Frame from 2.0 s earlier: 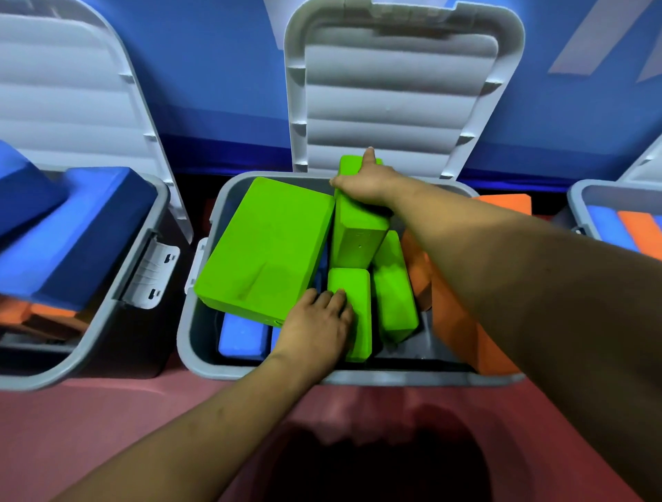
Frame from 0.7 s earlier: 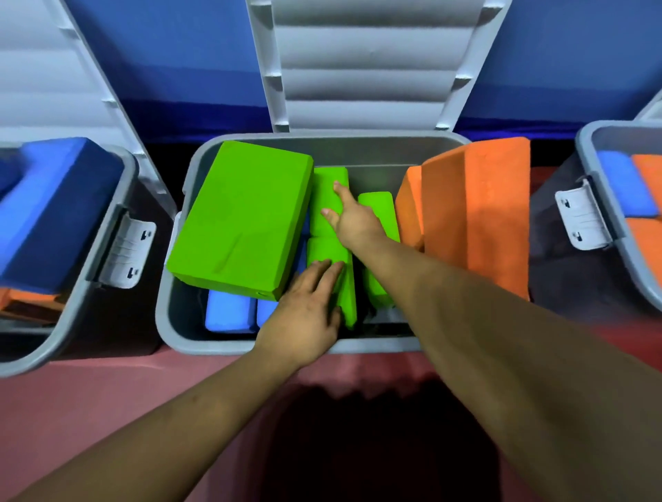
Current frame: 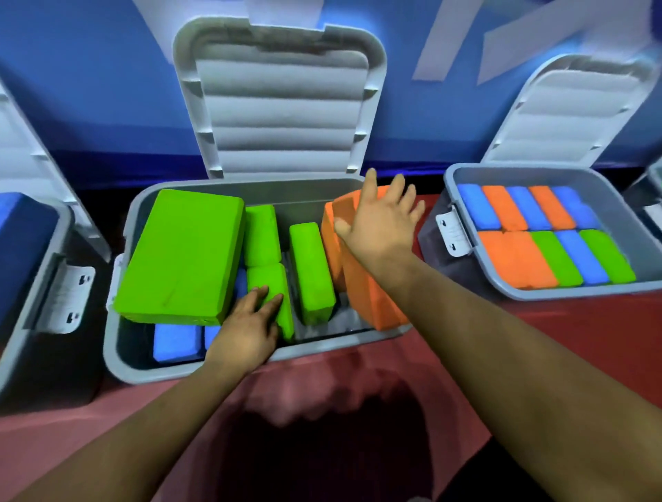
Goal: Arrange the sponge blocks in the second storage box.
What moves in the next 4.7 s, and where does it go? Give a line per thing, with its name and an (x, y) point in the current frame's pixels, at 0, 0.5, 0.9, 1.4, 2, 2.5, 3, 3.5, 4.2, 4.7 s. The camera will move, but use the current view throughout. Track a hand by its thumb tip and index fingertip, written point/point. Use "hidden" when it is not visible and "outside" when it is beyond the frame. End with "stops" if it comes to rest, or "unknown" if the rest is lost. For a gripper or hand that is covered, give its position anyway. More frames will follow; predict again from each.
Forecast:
green foam block: (311, 271) (311, 271) (317, 260) (316, 258) (318, 304) (321, 283) (316, 300) stops
orange foam block: (367, 264) (381, 241) (395, 242) (404, 243) (400, 243) (395, 244) (394, 209) (327, 185) (304, 207) (311, 212)
left hand: (274, 325)/(275, 302) (326, 297)/(313, 286) (336, 291)/(314, 278) (338, 293)/(305, 268) (342, 259)/(314, 264) (339, 249)/(314, 238) (329, 313)/(313, 268) (318, 318)/(297, 268) (306, 304)/(292, 271) (305, 311)/(298, 274)
right hand: (341, 223)/(373, 176) (364, 226)/(392, 180) (374, 224)/(405, 180) (384, 222)/(420, 183) (382, 220)/(414, 178) (376, 216)/(408, 176) (380, 183)/(418, 145) (312, 198)/(355, 158) (310, 212)/(311, 202) (300, 228)/(320, 192)

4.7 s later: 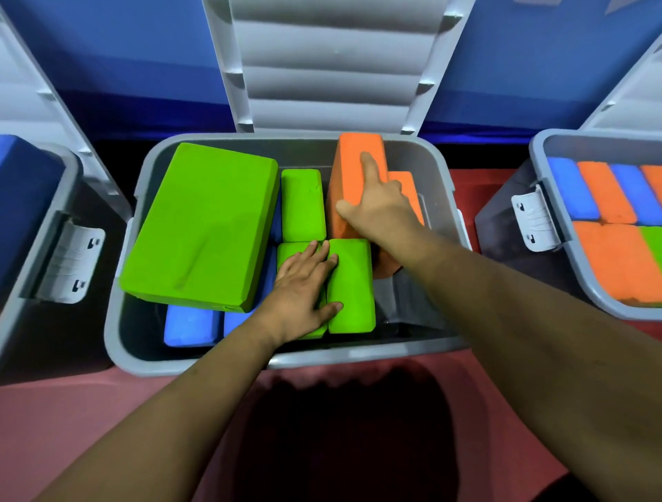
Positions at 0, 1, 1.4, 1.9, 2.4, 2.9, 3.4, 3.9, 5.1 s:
scuffed green foam block: (203, 226) (203, 226) (203, 226) (196, 214) (389, 196) (449, 277) (408, 288) (394, 289) (396, 288)
orange foam block: (358, 181) (337, 196) (343, 201) stops
orange foam block: (403, 212) (403, 212) (403, 212) (403, 212) (403, 212) (403, 212) (403, 212) (403, 212) (384, 196)
blue foam block: (191, 325) (191, 325) (191, 325) (191, 325) (191, 325) (191, 325) (191, 325) (191, 325) (200, 299)
left hand: (341, 305)/(334, 256) (321, 287)/(302, 238) (233, 253)/(241, 234) (182, 248)/(156, 226) (329, 284)/(307, 245) (348, 303)/(330, 247) (332, 258)/(307, 222) (332, 257)/(320, 216) (237, 231)/(195, 201)
right hand: (342, 200)/(371, 155) (319, 226)/(327, 200) (312, 221)/(326, 193) (215, 243)/(245, 240) (422, 124)/(442, 105) (430, 202)/(443, 195) (389, 214)/(406, 194) (376, 229)/(392, 206) (381, 214)/(399, 189)

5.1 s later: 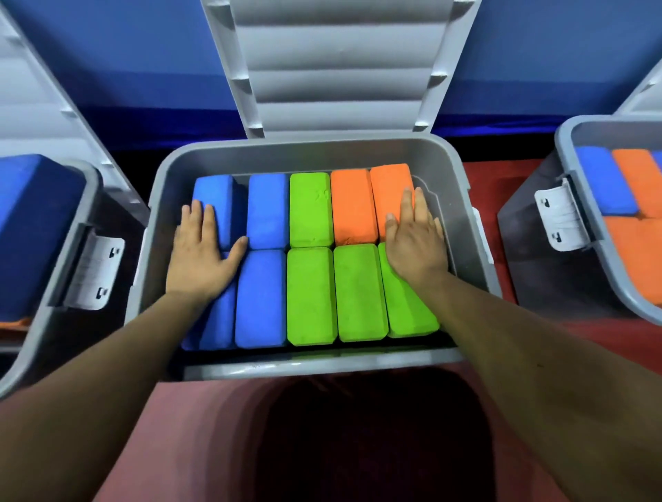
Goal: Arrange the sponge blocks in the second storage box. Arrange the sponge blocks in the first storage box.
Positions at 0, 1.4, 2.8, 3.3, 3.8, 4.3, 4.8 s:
scuffed blue foam block: outside outside outside outside outside (74, 167) (32, 172)
blue foam block: (33, 233) (33, 233) (3, 232) (18, 236) (32, 226) (127, 229) (100, 243)
left hand: (246, 237)/(206, 209) (90, 201)/(61, 166) outside outside outside outside outside
right hand: (391, 216)/(410, 189) (337, 203)/(370, 158) outside outside outside (106, 258)/(98, 258) outside

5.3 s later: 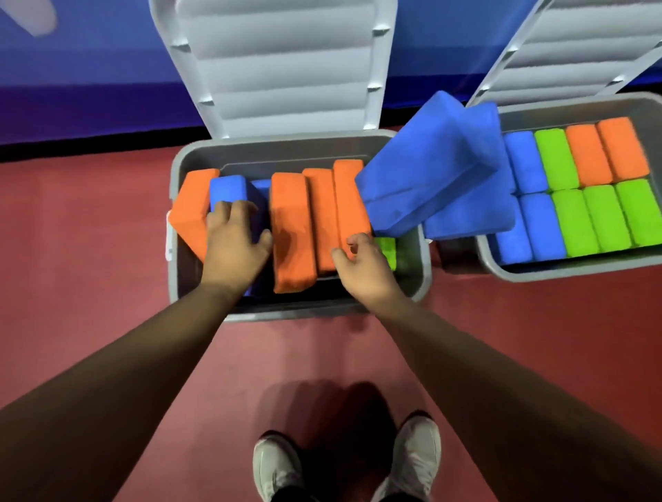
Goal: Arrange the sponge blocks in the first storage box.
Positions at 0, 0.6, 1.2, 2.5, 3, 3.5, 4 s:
blue foam block: (237, 223) (238, 218) (258, 150) (527, 118) (516, 124) (547, 116) (547, 116)
orange foam block: (293, 231) (288, 230) (357, 156) (539, 210) (541, 225) stops
orange foam block: (193, 210) (193, 210) (193, 210) (193, 210) (193, 210) (193, 210) (216, 226)
left hand: (266, 234)/(256, 216) (262, 262)/(235, 235) (260, 182)/(230, 148) (527, 114)/(503, 108) (497, 124)/(491, 119) (300, 222)/(300, 221) (224, 228)/(201, 213)
right hand: (334, 251)/(348, 244) (274, 264)/(314, 240) (372, 176)/(398, 157) (624, 198)/(586, 192) (659, 158)/(661, 141) (349, 223)/(361, 195) (300, 264)/(322, 230)

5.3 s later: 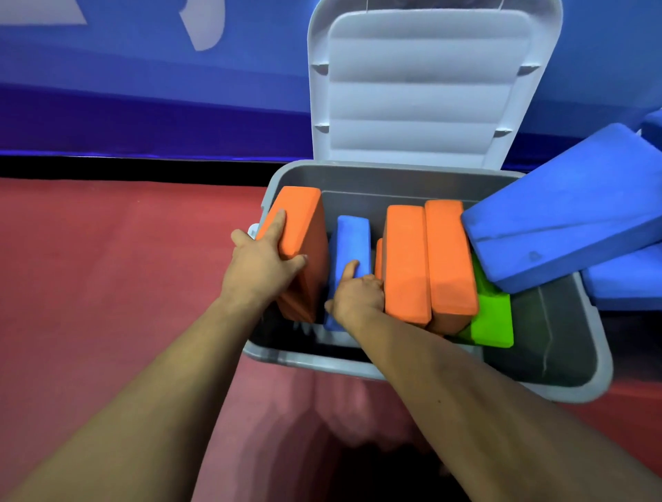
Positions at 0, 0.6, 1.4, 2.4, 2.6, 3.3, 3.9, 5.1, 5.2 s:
scuffed blue foam block: (569, 209) (569, 209) (569, 209) (569, 209) (569, 209) (577, 211) (575, 208) (371, 220) (337, 230)
blue foam block: (653, 127) (653, 127) (653, 127) (653, 127) (653, 127) outside outside outside (613, 148)
orange foam block: (296, 248) (308, 228) (311, 229) (308, 235) (316, 235) (321, 224) stops
blue foam block: (351, 264) (355, 251) (349, 246) (344, 239) (354, 237) (362, 219) stops
left hand: (305, 255)/(279, 207) (320, 250)/(294, 206) (323, 244)/(309, 217) (310, 251)/(315, 228) (314, 241)/(311, 220) (661, 246)/(620, 150) (627, 234)/(649, 151) (389, 202)/(342, 103) (357, 209)/(298, 127)
right hand: (329, 303)/(361, 262) (340, 194)/(362, 191) (344, 248)/(358, 213) (334, 259)/(347, 219) (353, 241)/(362, 203) outside outside (624, 145)/outside (589, 144)/outside

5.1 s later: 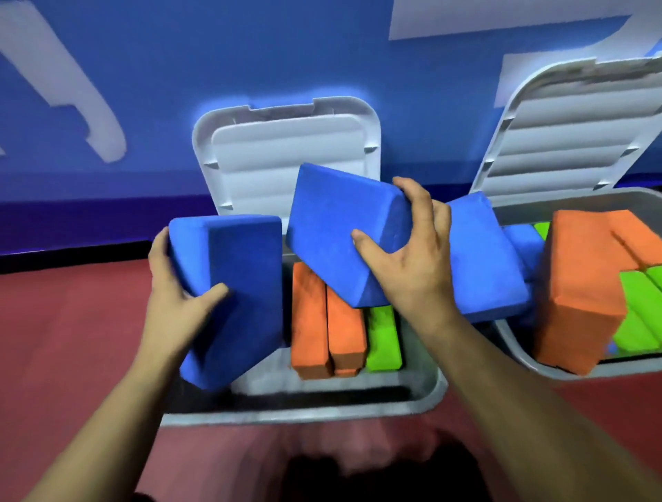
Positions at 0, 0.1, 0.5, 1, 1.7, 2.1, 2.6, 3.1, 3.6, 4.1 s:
scuffed blue foam block: (228, 298) (204, 310) (159, 309) (189, 328) (166, 332) (184, 347) (209, 369) (217, 370) (210, 364) (210, 364)
blue foam block: (349, 234) (324, 251) (287, 322) (250, 343) (248, 358) (237, 359) (249, 360) (250, 360) (250, 351) (250, 351)
left hand: (228, 288)/(179, 225) (207, 295)/(153, 244) (175, 303)/(112, 286) (205, 339)/(145, 280) (158, 323)/(114, 310) (194, 341)/(154, 319) (225, 333)/(222, 305) (237, 335)/(233, 307) (321, 347)/(308, 329) (326, 355)/(303, 313)
right hand: (358, 235)/(398, 182) (333, 239)/(367, 184) (262, 265)/(277, 232) (218, 295)/(243, 272) (248, 326)/(253, 307) (241, 335)/(247, 307) (262, 348)/(266, 339) (263, 349)/(266, 343) (335, 348)/(347, 313) (328, 348)/(345, 315)

